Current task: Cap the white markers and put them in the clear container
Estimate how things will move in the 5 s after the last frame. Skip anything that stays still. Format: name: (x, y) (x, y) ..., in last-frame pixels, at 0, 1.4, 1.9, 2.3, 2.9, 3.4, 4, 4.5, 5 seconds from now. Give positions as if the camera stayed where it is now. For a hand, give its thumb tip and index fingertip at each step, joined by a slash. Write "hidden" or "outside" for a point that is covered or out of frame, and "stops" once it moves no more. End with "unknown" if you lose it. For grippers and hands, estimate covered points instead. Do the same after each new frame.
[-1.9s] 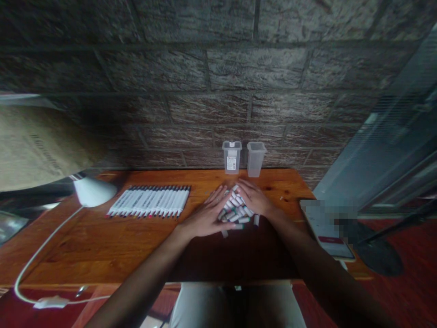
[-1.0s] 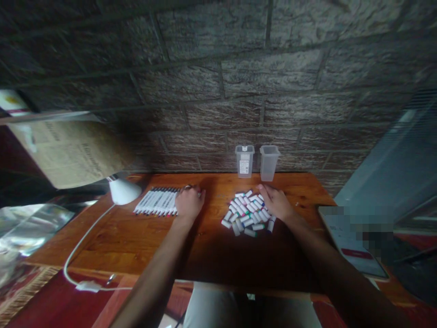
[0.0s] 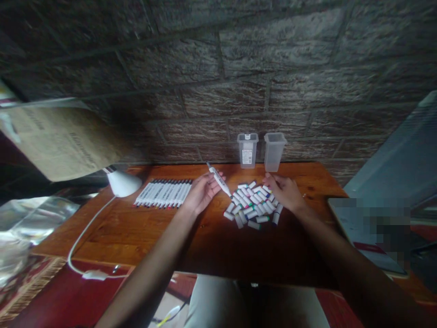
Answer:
white cap with green end: hidden hidden hidden (262, 204) (252, 199) (249, 199) (257, 195) (267, 199) hidden
left hand: (214, 175)/(216, 172) (220, 178)/(224, 169) (223, 178)/(225, 169) (226, 179)/(229, 174) (226, 181)/(230, 173) (232, 193)/(233, 177) (233, 194)/(233, 181) (232, 190)/(231, 177) (231, 188)/(230, 178)
right hand: (267, 175)/(263, 184) (264, 190)/(260, 190) (266, 205)/(264, 205) (264, 211)/(264, 210) (254, 205)/(250, 197) (249, 205)/(247, 196) (256, 201)/(254, 194) (267, 204)/(265, 199) (252, 214)/(250, 216)

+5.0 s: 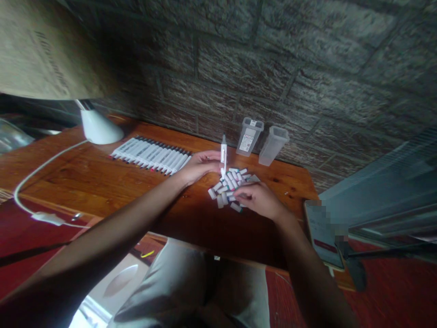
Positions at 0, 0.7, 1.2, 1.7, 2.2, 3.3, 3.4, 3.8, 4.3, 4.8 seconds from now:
white cap with blue end: hidden (255, 180) (251, 181) (243, 183) (234, 194) stops
white cap with teal end: hidden hidden hidden hidden hidden (249, 181) (246, 181) (240, 181) (247, 171) (238, 173)
right hand: (237, 198)/(234, 199) (250, 185)/(247, 176) (247, 187)/(246, 179) (241, 190)/(239, 183) (234, 199)/(232, 192) (246, 187)/(243, 179) (245, 187)/(241, 178) (241, 188)/(238, 178) (247, 176)/(247, 171) (240, 177)/(238, 173)

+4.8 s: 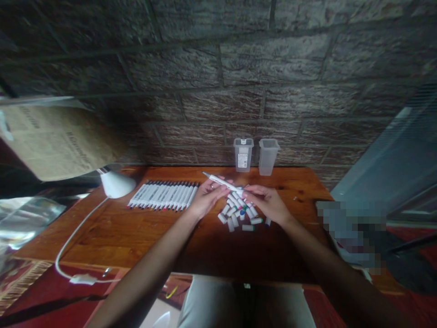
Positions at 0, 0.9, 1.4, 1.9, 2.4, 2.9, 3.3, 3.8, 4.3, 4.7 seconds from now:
left hand: (227, 188)/(225, 180) (221, 180)/(227, 181) (224, 183)/(227, 182) (222, 182)/(226, 183) (217, 176)/(222, 178) (222, 181)/(228, 181) (225, 186)/(230, 185) (225, 182)/(230, 186) (217, 177)/(228, 182) (219, 179)/(226, 179)
right hand: (244, 196)/(242, 192) (244, 197)/(240, 196) (245, 195)/(239, 188) (243, 197)/(237, 190) (246, 195)/(242, 194) (245, 195)/(246, 205) (244, 196)/(238, 196) (243, 194)/(238, 194) stops

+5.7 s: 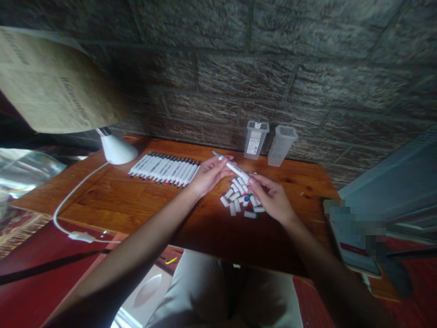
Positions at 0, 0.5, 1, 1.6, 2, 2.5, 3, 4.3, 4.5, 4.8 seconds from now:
white dual-tip marker: (232, 168) (234, 168) (234, 170) (234, 166) (234, 166) (233, 167) (233, 169) (259, 161) (278, 156) (272, 167)
white cap with teal end: (247, 179) (251, 179) (247, 179) (247, 177) (253, 178) (251, 179) (247, 182) (257, 175) (259, 174) (251, 175)
left hand: (228, 160)/(233, 159) (229, 160)/(234, 161) (230, 160)/(234, 163) (232, 157)/(235, 162) (229, 157)/(232, 162) (230, 159)/(235, 162) (232, 158)/(235, 163) (241, 170)/(243, 166) (243, 174)/(243, 170) (246, 184)/(247, 174)
right hand: (249, 182)/(244, 178) (249, 185)/(244, 179) (248, 183)/(243, 180) (248, 180)/(245, 174) (250, 182)/(246, 171) (251, 183)/(245, 175) (247, 185)/(241, 178) (254, 177)/(252, 175) (263, 170)/(263, 170) (259, 172)/(259, 174)

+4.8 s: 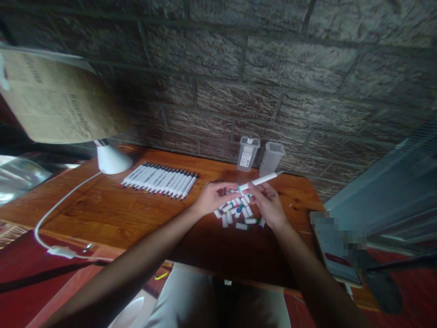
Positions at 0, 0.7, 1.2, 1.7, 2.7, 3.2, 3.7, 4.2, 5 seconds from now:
white dual-tip marker: (262, 180) (256, 184) (257, 185) (259, 189) (262, 196) (260, 191) (269, 186) (260, 201) (258, 215)
white cap with teal end: (243, 188) (238, 186) (240, 188) (240, 188) (242, 195) (240, 191) (237, 186) (234, 179) (238, 191)
left hand: (238, 197)/(239, 187) (237, 192)/(238, 185) (236, 188)/(235, 192) (238, 188)/(237, 189) (242, 200)/(243, 194) (239, 194)/(238, 192) (234, 184)/(232, 197) (231, 183)/(232, 177) (237, 194)/(241, 186)
right hand: (250, 185)/(250, 187) (260, 180)/(257, 181) (259, 181)/(257, 188) (259, 181)/(266, 201) (266, 184)/(258, 195) (264, 179)/(255, 188) (271, 177)/(272, 187) (257, 191)/(247, 194) (246, 212)/(240, 211)

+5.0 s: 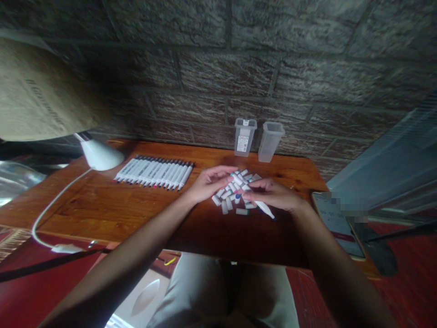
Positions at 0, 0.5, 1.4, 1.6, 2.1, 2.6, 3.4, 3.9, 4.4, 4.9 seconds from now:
white dual-tip marker: (257, 200) (253, 195) (244, 187) (243, 185) (243, 188) (238, 183) (218, 162) (223, 158) (229, 159) (233, 166)
white cap with teal end: (235, 177) (234, 175) (232, 167) (231, 166) (229, 168) (223, 164) (202, 153) (203, 154) (209, 157) (213, 166)
white cap with teal end: hidden hidden hidden hidden hidden hidden (249, 183) (262, 166) (258, 162) (254, 167)
left hand: (234, 180)/(238, 171) (230, 176)/(232, 168) (231, 172)/(231, 162) (230, 171)/(230, 162) (228, 172)/(229, 165) (229, 170)/(231, 163) (209, 153)/(207, 155) (212, 155)/(207, 158) (218, 161)/(214, 154) (224, 170)/(224, 164)
right hand: (245, 198)/(238, 197) (246, 197)/(240, 189) (239, 184)/(236, 193) (239, 184)/(234, 188) (238, 187)/(234, 189) (242, 183)/(238, 186) (251, 186)/(249, 186) (260, 169)/(258, 163) (263, 164)/(263, 162) (260, 165)/(260, 169)

